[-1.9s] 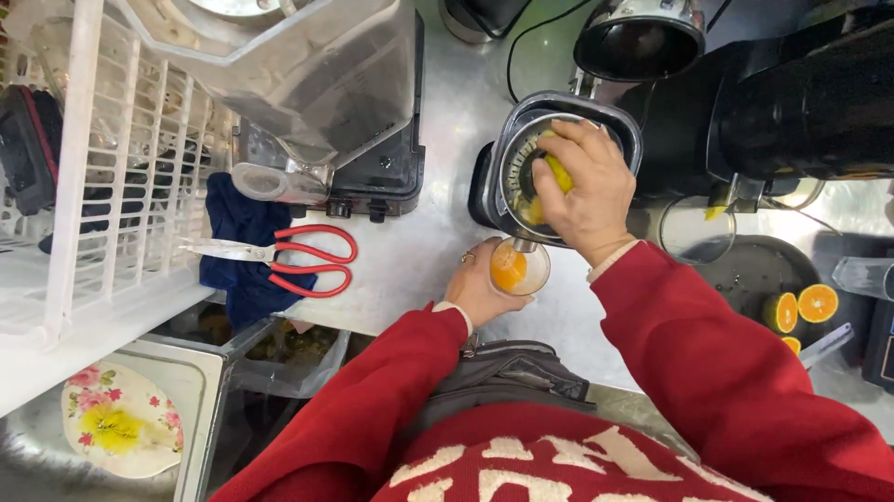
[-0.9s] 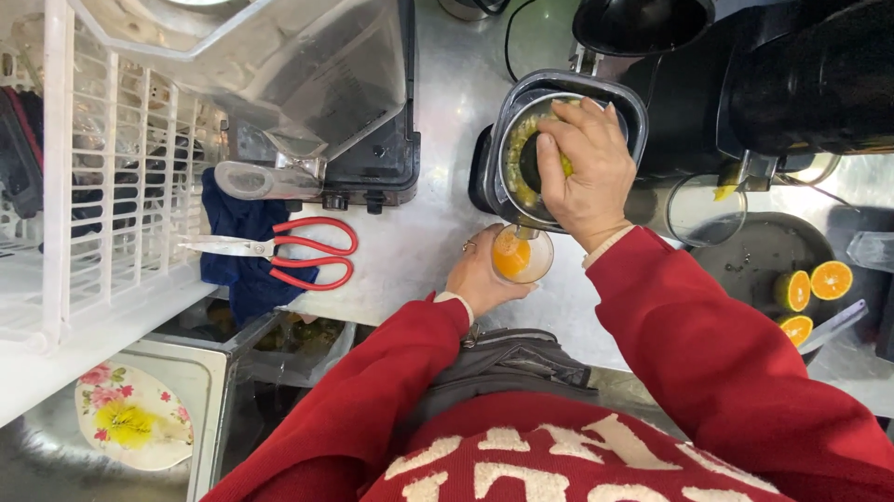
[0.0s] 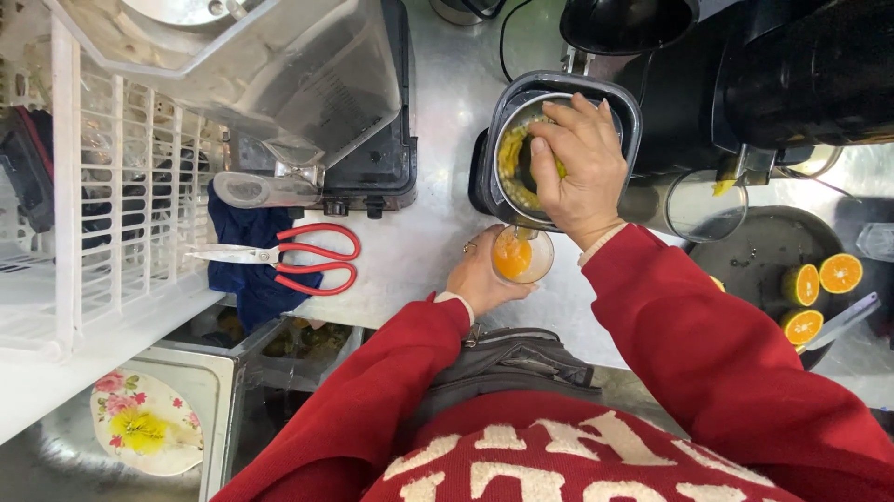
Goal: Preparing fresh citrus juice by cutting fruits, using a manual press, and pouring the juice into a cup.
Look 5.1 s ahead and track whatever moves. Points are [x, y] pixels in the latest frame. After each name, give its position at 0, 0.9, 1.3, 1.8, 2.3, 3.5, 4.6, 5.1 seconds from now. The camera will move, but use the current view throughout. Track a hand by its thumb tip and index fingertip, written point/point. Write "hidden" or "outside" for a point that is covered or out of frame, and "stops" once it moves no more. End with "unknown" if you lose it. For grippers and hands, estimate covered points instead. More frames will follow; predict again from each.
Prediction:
green-skinned orange half: [557, 165] [563, 167] [579, 159] [653, 216] [772, 328] hidden hidden hidden
green-skinned orange half: [717, 284] [717, 284] [717, 284] [717, 284] [717, 284] [617, 177] [559, 158] [562, 153]
left hand: [530, 292]/[501, 229] [532, 291]/[503, 227] [536, 287]/[507, 222] [542, 289]/[507, 224] [552, 283]/[508, 224] [548, 300]/[511, 238] [534, 291]/[503, 228] [529, 292]/[501, 228]
right hand: [536, 140]/[532, 132] [541, 140]/[536, 131] [542, 139]/[544, 130] [660, 171]/[653, 152] [832, 316]/[787, 302] [567, 205]/[599, 128] [535, 137]/[537, 134] [536, 136]/[536, 134]

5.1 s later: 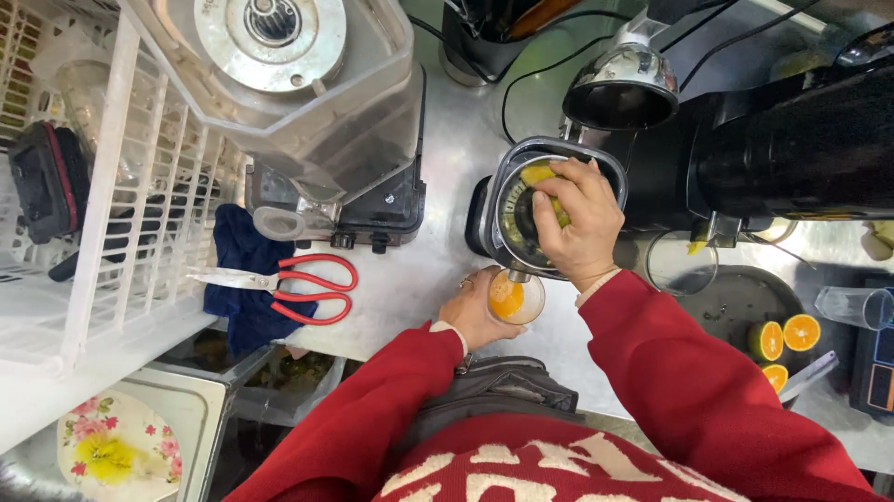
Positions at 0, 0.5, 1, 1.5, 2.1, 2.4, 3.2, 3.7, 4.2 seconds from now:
clear plastic cup: [515, 297] [515, 299] [515, 297] [519, 289] [503, 292] [497, 297] [518, 296] stops
green-skinned orange half: [559, 209] [559, 215] [557, 213] [568, 205] [553, 206] [540, 210] [550, 204] stops
right hand: [537, 193]/[537, 191] [538, 194]/[539, 191] [537, 195]/[540, 192] [547, 196]/[547, 190] [558, 185]/[555, 176] [564, 187]/[554, 184] [541, 182]/[538, 184] [543, 186]/[542, 187] [546, 186]/[552, 184]

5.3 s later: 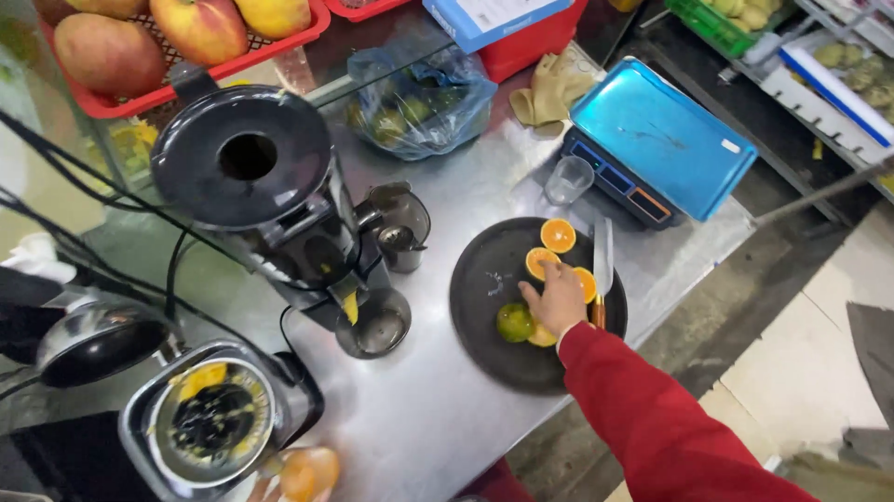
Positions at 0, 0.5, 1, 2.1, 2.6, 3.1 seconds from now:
clear plastic cup: hidden hidden [297, 486] [284, 485] [337, 461] hidden
green-skinned orange half: [542, 262] [531, 262] [475, 374] [149, 437] [136, 458] [121, 467]
right hand: [524, 285]/[545, 262] [516, 279]/[525, 248] [491, 360]/[459, 372] [114, 470]/[122, 445] [87, 474]/[95, 462] [92, 470]/[98, 457]

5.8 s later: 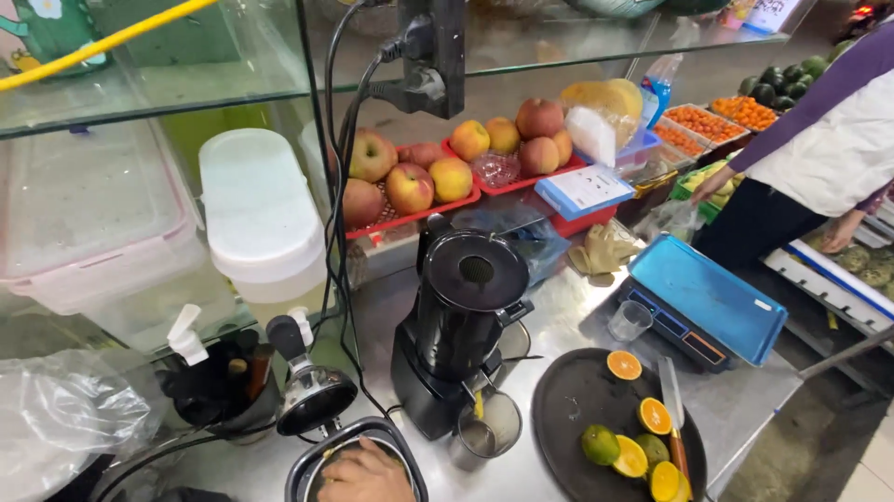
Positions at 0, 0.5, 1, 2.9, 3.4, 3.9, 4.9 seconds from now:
green-skinned orange half: hidden hidden outside [655, 445] stops
green-skinned orange half: [655, 416] [655, 416] [655, 416] [650, 412] [671, 405] outside [345, 496]
right hand: [327, 494]/[320, 496] outside/[323, 497] [328, 499]/[323, 496] [632, 416]/[653, 401] [675, 386]/[673, 389] [453, 494]/[440, 454] outside/[321, 486]

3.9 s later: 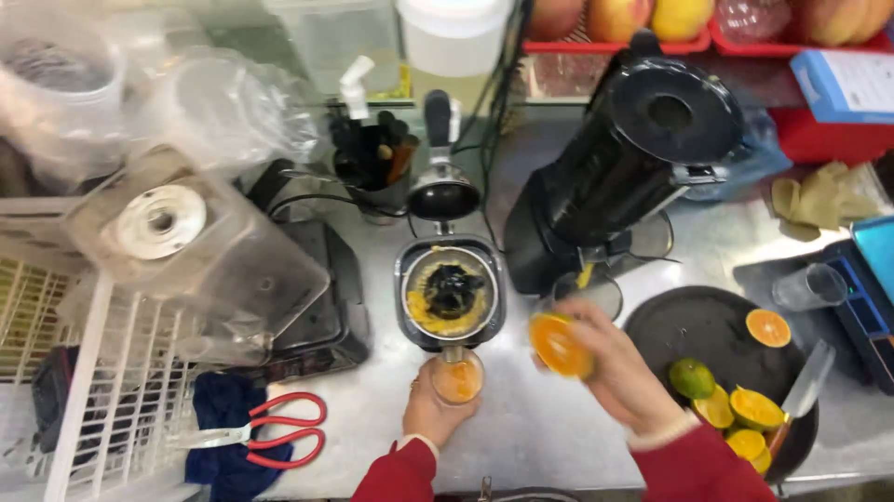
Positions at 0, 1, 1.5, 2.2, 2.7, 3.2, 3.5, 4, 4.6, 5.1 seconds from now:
green-skinned orange half: [560, 346] [448, 282] [434, 287] [444, 290] [445, 290] [445, 289] [447, 289] [453, 288] [447, 285] [477, 299]
right hand: [541, 321]/[542, 289] [430, 281]/[431, 264] [415, 280]/[422, 272] [423, 276]/[422, 271] [424, 273]/[423, 265] [424, 272]/[423, 265] [423, 273]/[424, 266] [422, 275]/[425, 269] [436, 265]/[436, 264] [489, 308]/[487, 279]

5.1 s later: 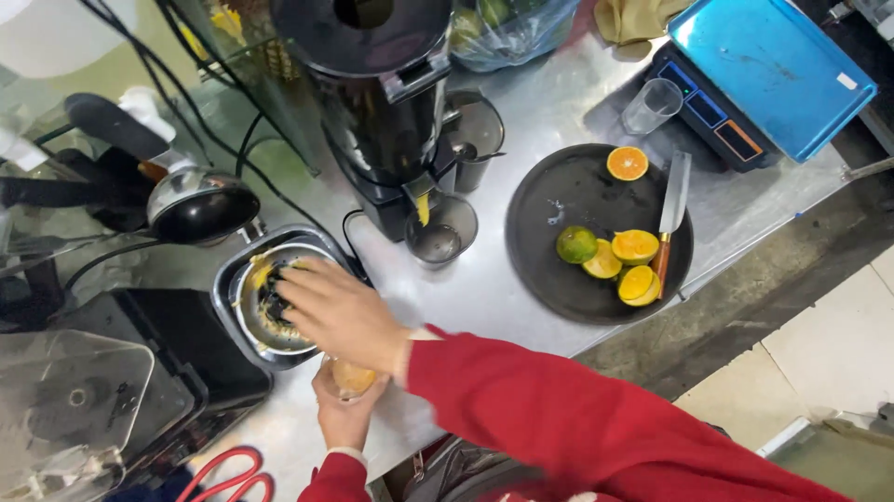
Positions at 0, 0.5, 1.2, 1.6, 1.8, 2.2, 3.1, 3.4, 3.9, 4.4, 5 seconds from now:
clear plastic cup: [353, 374] [359, 367] [354, 373] [342, 373] [335, 378] [338, 377] stops
green-skinned orange half: [310, 300] [600, 245] stops
green-skinned orange half: [627, 163] [627, 163] [622, 219] [429, 336] [300, 286] [250, 302] [248, 320] [247, 321] [253, 322] stops
left hand: [380, 378]/[327, 366] [381, 377]/[327, 365] [389, 372]/[334, 361] [375, 395]/[328, 368] [360, 406]/[325, 372] [364, 403]/[322, 372] [361, 398]/[321, 366] stops
right hand: [305, 317]/[293, 285] [609, 170]/[641, 148] [626, 212]/[604, 228] [423, 293]/[412, 288] [280, 316]/[266, 268] [255, 317]/[239, 296] [229, 310]/[232, 311] [231, 309]/[229, 311] [234, 309]/[233, 309] [234, 307]/[234, 304] [239, 307]/[239, 303]

